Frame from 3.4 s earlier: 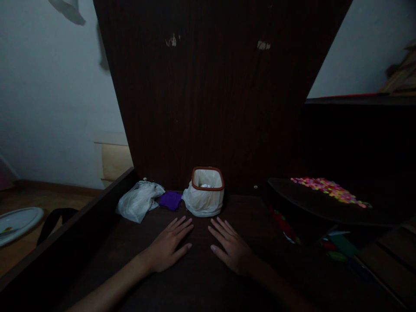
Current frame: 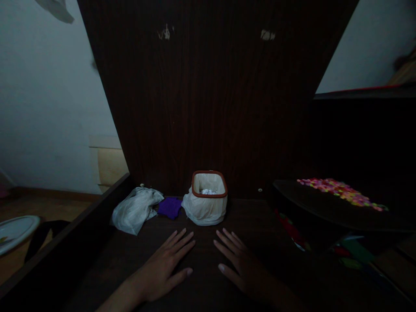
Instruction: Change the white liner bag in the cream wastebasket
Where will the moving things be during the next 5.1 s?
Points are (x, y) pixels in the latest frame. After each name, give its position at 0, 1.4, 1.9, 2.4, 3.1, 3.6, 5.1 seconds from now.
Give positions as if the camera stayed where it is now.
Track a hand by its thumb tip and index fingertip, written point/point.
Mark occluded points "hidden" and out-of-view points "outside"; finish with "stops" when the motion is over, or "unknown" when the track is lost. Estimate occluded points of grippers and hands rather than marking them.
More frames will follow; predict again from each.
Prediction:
white liner bag: (207, 201) (207, 201) (207, 201) (207, 201) (207, 201) (207, 201) (203, 209)

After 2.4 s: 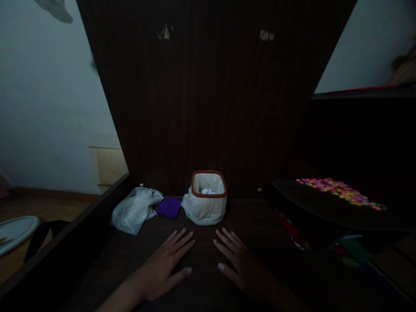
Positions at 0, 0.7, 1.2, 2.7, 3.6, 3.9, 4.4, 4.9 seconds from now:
cream wastebasket: (208, 198) (208, 198) (208, 198) (207, 205) (208, 227) stops
white liner bag: (206, 201) (206, 201) (206, 201) (203, 208) (207, 229) stops
red-brown rim ring: (209, 184) (209, 184) (209, 184) (208, 188) (208, 209) stops
left hand: (189, 272)/(198, 242) (189, 271)/(198, 243) (190, 269)/(197, 243) (188, 262)/(195, 242) (201, 226)/(197, 193) (199, 226)/(197, 194) (199, 226)/(198, 194) (199, 228)/(195, 189)
right hand: (219, 268)/(211, 242) (219, 268)/(211, 241) (219, 248)/(214, 248) (206, 202)/(198, 202) (212, 227)/(206, 209) (218, 219)/(215, 186) (219, 219)/(214, 188) (221, 196)/(211, 185)

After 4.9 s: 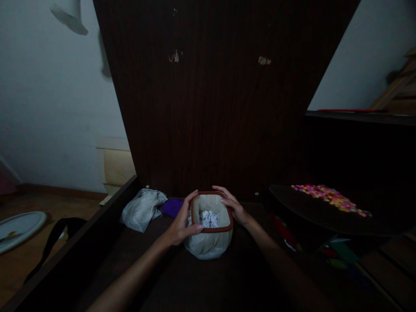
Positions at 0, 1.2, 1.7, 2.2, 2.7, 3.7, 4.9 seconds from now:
cream wastebasket: (211, 226) (211, 236) (212, 236) (211, 236) (211, 237) (208, 237) (206, 237)
white liner bag: (209, 228) (211, 237) (210, 237) stops
red-brown rim ring: (212, 211) (212, 220) (211, 220) (210, 218) (209, 219) (259, 239) (250, 238)
left hand: (202, 228)/(198, 193) (209, 254)/(192, 196) (209, 256)/(192, 196) (210, 251)/(198, 199) (209, 252)/(198, 199) (204, 257)/(192, 196) (202, 250)/(194, 197)
right hand: (221, 200)/(212, 189) (216, 247)/(210, 190) (213, 255)/(204, 196) (212, 250)/(203, 201) (213, 253)/(202, 203) (268, 273)/(249, 221) (254, 245)/(253, 227)

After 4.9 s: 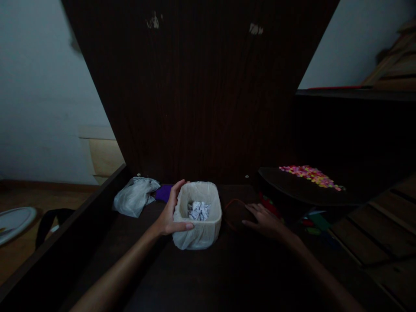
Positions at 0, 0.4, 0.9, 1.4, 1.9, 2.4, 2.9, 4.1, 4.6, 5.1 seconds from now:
white liner bag: (198, 218) (198, 217) (198, 217) (198, 218) (198, 216) (201, 216) (201, 218) (197, 205) (201, 192) (201, 189)
left hand: (192, 228)/(184, 181) (192, 227)/(184, 182) (193, 229)/(183, 183) (172, 224)/(172, 194) (171, 234)/(176, 216) (171, 229)/(168, 223) (174, 237)/(178, 215) (177, 215)/(149, 192) (180, 182)/(168, 164) (178, 163)/(177, 165)
right hand: (243, 221)/(242, 206) (254, 219)/(250, 216) (246, 234)/(244, 235) (222, 237)/(218, 232) (219, 239)/(212, 222) (225, 234)/(224, 216) (232, 230)/(224, 219) (238, 217)/(236, 205) (237, 188)/(235, 193) (230, 165)/(231, 176)

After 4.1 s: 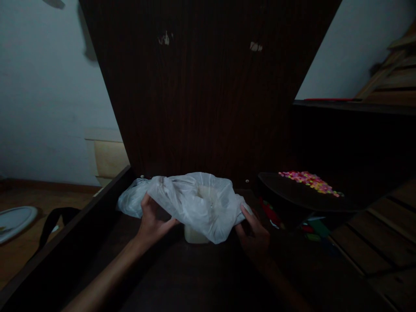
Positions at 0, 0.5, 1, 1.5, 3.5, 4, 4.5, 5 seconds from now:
white liner bag: (200, 205) (204, 193) (204, 191) (203, 196) (213, 181) (217, 181) (216, 184) (212, 188)
left hand: (180, 216)/(154, 192) (184, 184)/(173, 166) (182, 166)/(180, 168) (183, 175)/(182, 184) (203, 203)/(222, 180) (218, 199)/(205, 164) (213, 196)/(219, 177) (208, 196)/(214, 177)
right hand: (238, 219)/(237, 207) (238, 191)/(236, 195) (232, 168)/(232, 180) (226, 182)/(230, 189) (208, 175)/(210, 161) (239, 162)/(237, 156) (245, 162)/(245, 160) (254, 170)/(262, 148)

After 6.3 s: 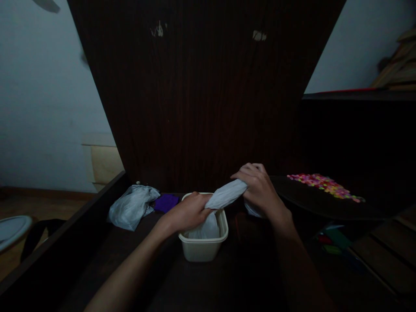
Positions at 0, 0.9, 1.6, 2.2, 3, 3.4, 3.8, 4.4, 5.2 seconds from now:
white liner bag: (216, 205) (211, 208) (212, 203) (212, 199) (214, 200) (211, 203) (212, 199) (222, 212) (216, 236)
left hand: (212, 209)/(219, 212) (206, 204)/(212, 203) (223, 213)/(214, 214) (220, 205)/(207, 216) (219, 196)/(211, 209) (218, 195)/(215, 204) (215, 193)/(210, 203) (207, 191)/(203, 182) (218, 238)/(222, 212)
right hand: (240, 181)/(229, 183) (228, 211)/(212, 175) (230, 195)/(220, 194) (238, 195)/(232, 196) (236, 198)/(225, 191) (213, 207)/(201, 182) (215, 197)/(215, 201) (210, 192)/(209, 205) (206, 202)/(203, 202)

